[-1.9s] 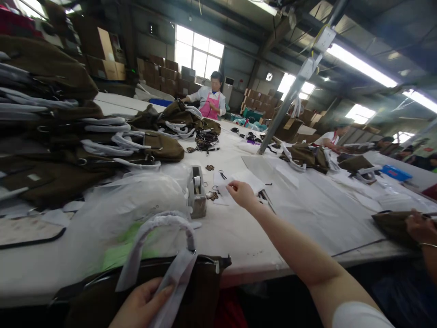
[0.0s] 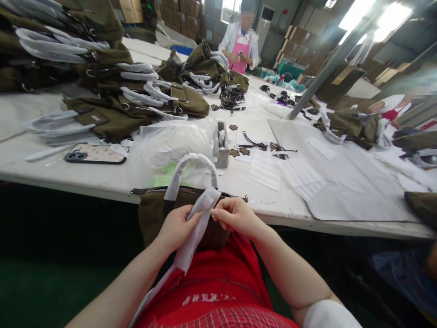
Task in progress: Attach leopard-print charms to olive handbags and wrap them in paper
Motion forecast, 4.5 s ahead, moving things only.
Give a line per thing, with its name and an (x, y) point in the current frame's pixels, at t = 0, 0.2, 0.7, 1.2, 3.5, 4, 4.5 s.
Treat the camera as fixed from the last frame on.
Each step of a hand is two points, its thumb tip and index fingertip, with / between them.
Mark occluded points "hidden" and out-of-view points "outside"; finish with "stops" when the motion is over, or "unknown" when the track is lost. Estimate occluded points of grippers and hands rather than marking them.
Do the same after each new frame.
left hand: (205, 212)/(203, 218) (205, 216)/(204, 218) (201, 220)/(203, 216) (186, 246)/(182, 218) unknown
right hand: (208, 212)/(214, 221) (202, 220)/(208, 227) (200, 219)/(214, 231) (183, 234)/(189, 240) (220, 146)/(219, 148) (225, 149)/(224, 152) (229, 164)/(228, 167)

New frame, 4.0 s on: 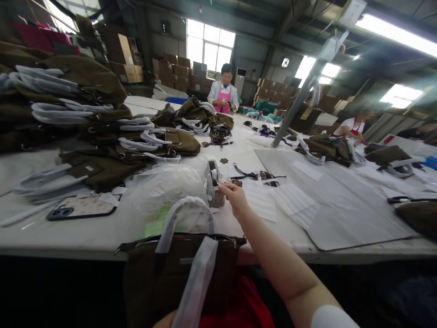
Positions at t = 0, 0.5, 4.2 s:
olive handbag with white-wrapped handles: hidden (185, 281) (197, 221)
white paper sheet: (296, 205) (296, 205) (276, 197)
right hand: (219, 187)/(218, 190) (224, 202)/(223, 205) (286, 210)/(279, 201)

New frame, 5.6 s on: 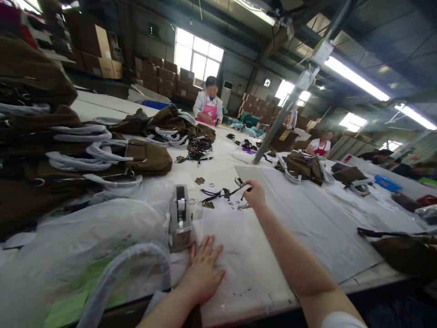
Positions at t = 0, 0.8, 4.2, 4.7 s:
olive handbag with white-wrapped handles: (133, 315) outside (77, 174) outside
leopard-print charm with black cord: (236, 193) (230, 252) stops
left hand: (223, 271)/(223, 247) outside (41, 143)/(30, 134) outside
right hand: (247, 193)/(243, 187) outside unknown

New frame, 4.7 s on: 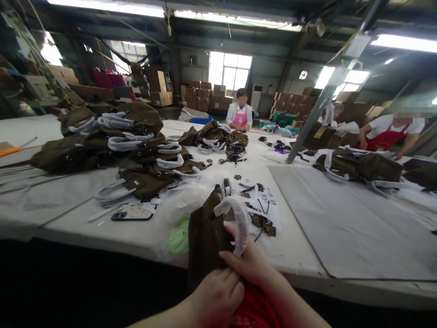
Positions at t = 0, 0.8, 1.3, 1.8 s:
olive handbag with white-wrapped handles: (212, 241) (201, 291) (210, 278) (186, 292)
left hand: (242, 307)/(240, 293) (190, 292)/(189, 289) (200, 267)/(201, 275) (176, 270)/(174, 278)
right hand: (222, 253)/(221, 228) (225, 262)/(219, 254) (238, 257)/(231, 245) (218, 289)/(208, 296)

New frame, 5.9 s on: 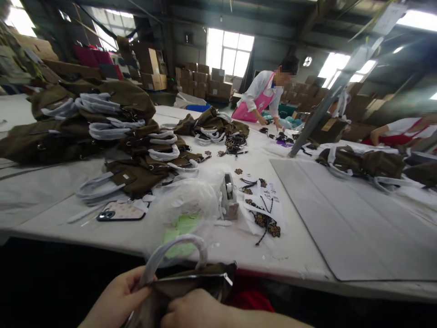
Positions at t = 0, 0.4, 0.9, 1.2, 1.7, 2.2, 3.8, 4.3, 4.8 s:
olive handbag with white-wrapped handles: (184, 292) (175, 310) (165, 306) (172, 315) (167, 326) (168, 323) hidden hidden (195, 281)
small green packet: hidden hidden hidden hidden (172, 236) (153, 301) hidden hidden hidden
left hand: (161, 286)/(158, 288) (157, 285)/(159, 279) (165, 282)/(163, 282) (172, 306)/(171, 306) (166, 316)/(169, 311) (159, 295)/(166, 286) unknown

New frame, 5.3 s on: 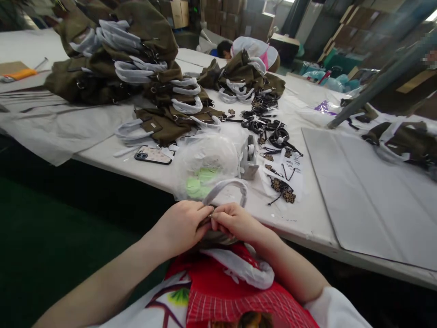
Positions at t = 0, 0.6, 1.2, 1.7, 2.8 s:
olive handbag with white-wrapped handles: (218, 237) (216, 230) (223, 226) (223, 225) (230, 225)
left hand: (208, 224)/(210, 219) (204, 208)/(202, 212) (209, 201)/(206, 212) (209, 203)/(206, 212) (235, 197)/(236, 197)
right hand: (215, 218)/(216, 231) (213, 211)/(210, 208) (250, 189)/(248, 186) (246, 191)/(243, 191) (242, 198)/(239, 197)

